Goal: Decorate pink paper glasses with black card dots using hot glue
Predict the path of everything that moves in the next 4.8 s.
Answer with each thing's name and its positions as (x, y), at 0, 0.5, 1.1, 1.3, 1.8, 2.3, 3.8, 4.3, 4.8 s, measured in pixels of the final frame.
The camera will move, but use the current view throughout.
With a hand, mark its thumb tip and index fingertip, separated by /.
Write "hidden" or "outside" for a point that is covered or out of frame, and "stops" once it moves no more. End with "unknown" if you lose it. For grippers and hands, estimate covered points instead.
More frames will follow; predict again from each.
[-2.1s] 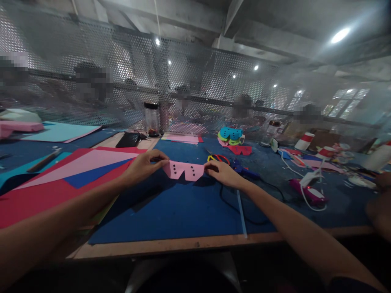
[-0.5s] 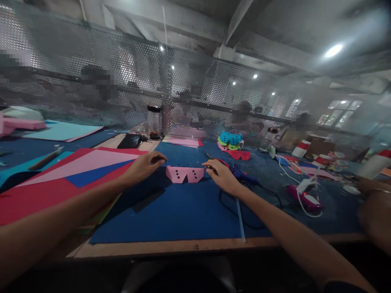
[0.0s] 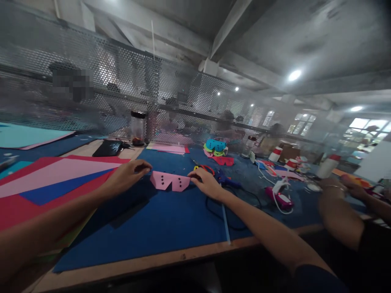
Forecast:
pink paper glasses with black dots: (170, 181) (174, 176) (219, 149) (221, 150) (220, 152) (227, 156) (230, 158) (230, 157) (227, 157)
right hand: (192, 179)/(188, 177) (190, 179)/(189, 180) (227, 148)/(225, 149) (226, 149)/(226, 149) (225, 152)/(226, 150) (232, 158)/(233, 156) (238, 159)/(239, 158) stops

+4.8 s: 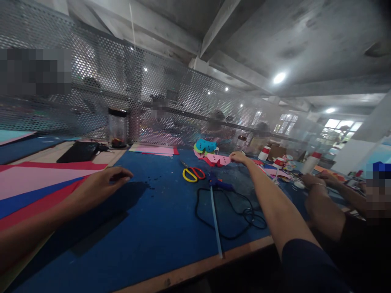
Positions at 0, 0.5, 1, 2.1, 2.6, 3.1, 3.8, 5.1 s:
left hand: (131, 178)/(131, 177) (130, 178)/(132, 177) (130, 179)/(131, 176) (130, 179)/(131, 178) (130, 178)/(131, 177) (128, 178)/(129, 175) (47, 177)/(48, 166) unknown
right hand: (227, 160)/(228, 158) (224, 159)/(226, 158) (222, 159)/(223, 157) (214, 156)/(217, 153) (220, 151)/(219, 151) (217, 157)/(214, 157) (205, 174)/(202, 173) (204, 176)/(202, 174)

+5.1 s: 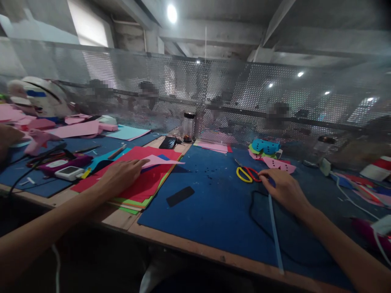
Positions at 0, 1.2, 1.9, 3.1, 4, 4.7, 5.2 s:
triangular pink paper sheet: hidden (233, 162) (219, 154) (223, 172) stops
small black card strip: (180, 196) (180, 196) (180, 196) (180, 196) (188, 191) stops
right hand: (262, 177)/(259, 174) (249, 167)/(245, 162) (247, 173)/(243, 172) (244, 178)/(240, 178) (242, 181)/(238, 181) stops

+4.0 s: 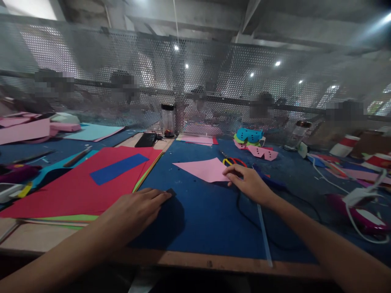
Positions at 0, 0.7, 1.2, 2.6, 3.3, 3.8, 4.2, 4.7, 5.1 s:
triangular pink paper sheet: (205, 169) (206, 169) (206, 170) (205, 170) (205, 166) (212, 162) (213, 161) (216, 160) (215, 154)
small black card strip: (169, 193) (170, 193) (170, 195) (175, 153) (185, 147) stops
left hand: (157, 204)/(173, 196) (154, 205)/(174, 197) (164, 209)/(174, 202) (175, 152)/(180, 152) (181, 145)/(182, 144) (194, 163)/(199, 159) (190, 164)/(195, 163) (196, 166)/(202, 163) (188, 154)/(193, 154)
right hand: (228, 174)/(224, 175) (227, 175)/(223, 176) (229, 175)/(224, 175) (227, 177)/(222, 178) (226, 177)/(221, 177) (231, 167)/(226, 167) (234, 162)/(229, 161) stops

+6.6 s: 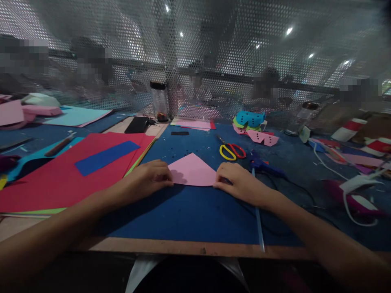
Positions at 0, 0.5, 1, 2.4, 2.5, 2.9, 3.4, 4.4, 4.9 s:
left hand: (173, 180)/(170, 183) (175, 178)/(170, 181) (173, 178)/(167, 181) (186, 179)/(178, 181) (187, 179)/(178, 181) (185, 180)/(184, 180) (186, 181)/(198, 180) (183, 182)/(200, 184) (183, 182)/(199, 185)

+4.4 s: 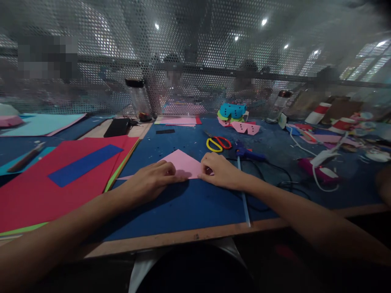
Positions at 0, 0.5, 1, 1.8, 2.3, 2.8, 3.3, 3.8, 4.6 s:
left hand: (171, 178)/(188, 178) (172, 178)/(188, 179) (172, 179)/(188, 178) (172, 179)/(189, 178) (171, 178)/(189, 178) (171, 179)/(189, 177) (171, 179)/(188, 178) (171, 178)/(188, 178) (172, 177)/(179, 179)
right hand: (199, 175)/(205, 174) (201, 175)/(206, 175) (203, 176)/(208, 175) (209, 176)/(213, 175) (211, 176)/(217, 175) (214, 177)/(220, 175) (218, 176)/(223, 175) (220, 175)/(223, 172) (190, 177)/(193, 176)

